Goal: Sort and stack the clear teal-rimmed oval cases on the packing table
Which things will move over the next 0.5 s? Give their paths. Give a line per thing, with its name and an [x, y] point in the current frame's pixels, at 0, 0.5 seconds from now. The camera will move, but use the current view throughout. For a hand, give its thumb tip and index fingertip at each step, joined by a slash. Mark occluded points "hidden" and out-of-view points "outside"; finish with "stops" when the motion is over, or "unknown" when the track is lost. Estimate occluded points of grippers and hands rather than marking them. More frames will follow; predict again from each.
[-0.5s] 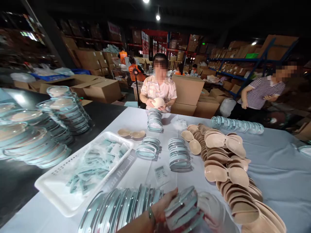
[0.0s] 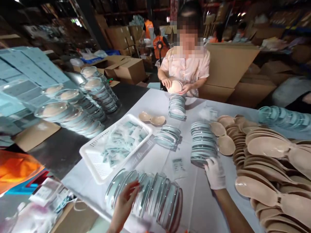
right hand: [203, 163]/[205, 160] [176, 156]/[178, 163]

